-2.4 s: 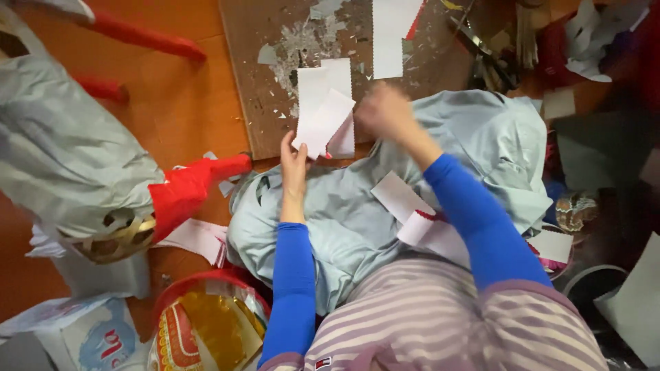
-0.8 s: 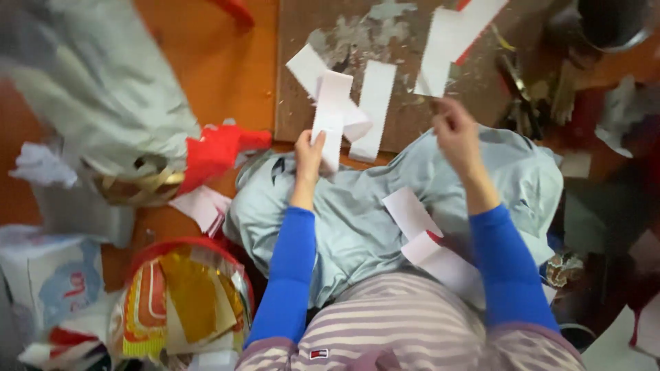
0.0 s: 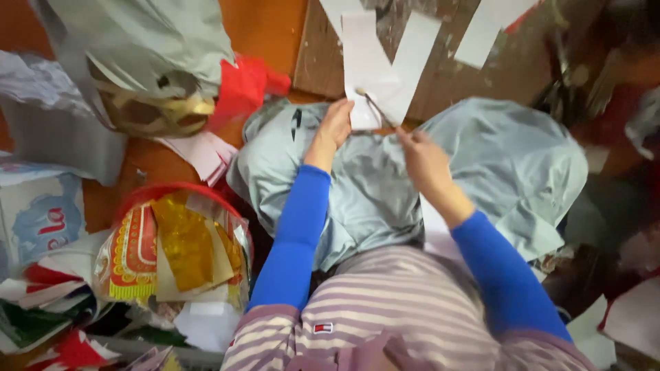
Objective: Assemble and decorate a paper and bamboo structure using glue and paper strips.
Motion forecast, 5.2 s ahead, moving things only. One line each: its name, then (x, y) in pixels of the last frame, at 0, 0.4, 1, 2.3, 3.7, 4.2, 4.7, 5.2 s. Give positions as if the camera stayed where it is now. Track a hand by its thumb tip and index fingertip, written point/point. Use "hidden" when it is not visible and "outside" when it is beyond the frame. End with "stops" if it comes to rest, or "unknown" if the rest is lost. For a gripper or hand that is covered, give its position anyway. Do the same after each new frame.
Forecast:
red and white paper strip: (363, 70) (359, 67) (358, 68) (370, 75) (170, 76) (191, 80) (206, 94) (211, 86)
thin glue brush: (379, 111) (381, 151) (364, 43) hidden hidden hidden hidden hidden
left hand: (353, 98)/(363, 95) (348, 92)/(360, 86) (350, 97)/(360, 91) (357, 103)/(370, 98) (8, 80)/(21, 65) (13, 49)/(30, 44) (72, 56)/(70, 31) (78, 61)/(54, 32)
right hand: (409, 147)/(398, 128) (404, 177)/(398, 163) (387, 91)/(380, 63) (488, 88)/(486, 74) (167, 56)/(159, 39) (190, 28)/(183, 16) (178, 17)/outside (193, 16)/outside

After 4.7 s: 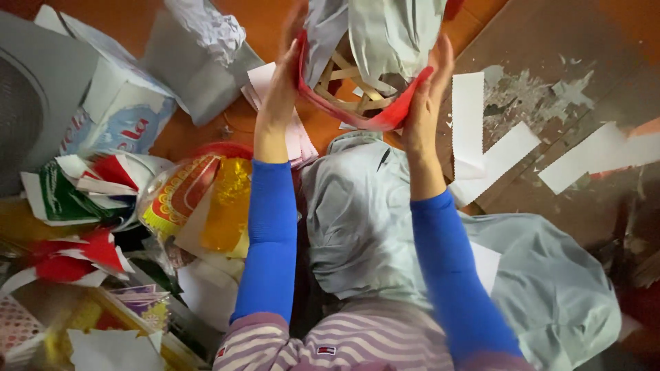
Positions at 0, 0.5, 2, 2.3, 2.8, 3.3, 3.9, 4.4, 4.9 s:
red and white paper strip: (349, 117) (360, 115) (311, 96) stops
white serrated paper strip: (468, 122) (468, 122) (474, 122) (467, 129) (451, 144) (446, 136) (450, 138) (457, 138) (449, 134)
thin glue brush: hidden hidden hidden hidden outside outside outside (591, 188) (469, 153)
left hand: (293, 46)/(302, 27) (294, 51)/(289, 20) (451, 156)/(452, 158) (452, 169)/(460, 164) (456, 173)/(456, 172) (447, 168)/(448, 163) (448, 169)/(450, 165) (446, 164)/(450, 158) (431, 161)/(440, 161)
right hand: (428, 80)/(441, 43) (435, 83)/(451, 44) (445, 192)/(466, 170) (442, 206)/(464, 176) outside outside outside (594, 211)/(597, 194) (481, 199)/(482, 178)

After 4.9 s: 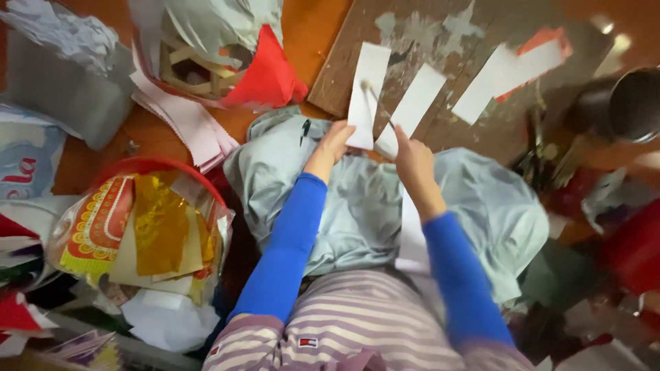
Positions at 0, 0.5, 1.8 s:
thin glue brush: (379, 106) (363, 168) hidden
left hand: (356, 125)/(364, 122) (343, 116)/(353, 116) (341, 121)/(353, 121)
right hand: (403, 145)/(398, 126) (387, 203)/(380, 186) (534, 103)/(539, 96)

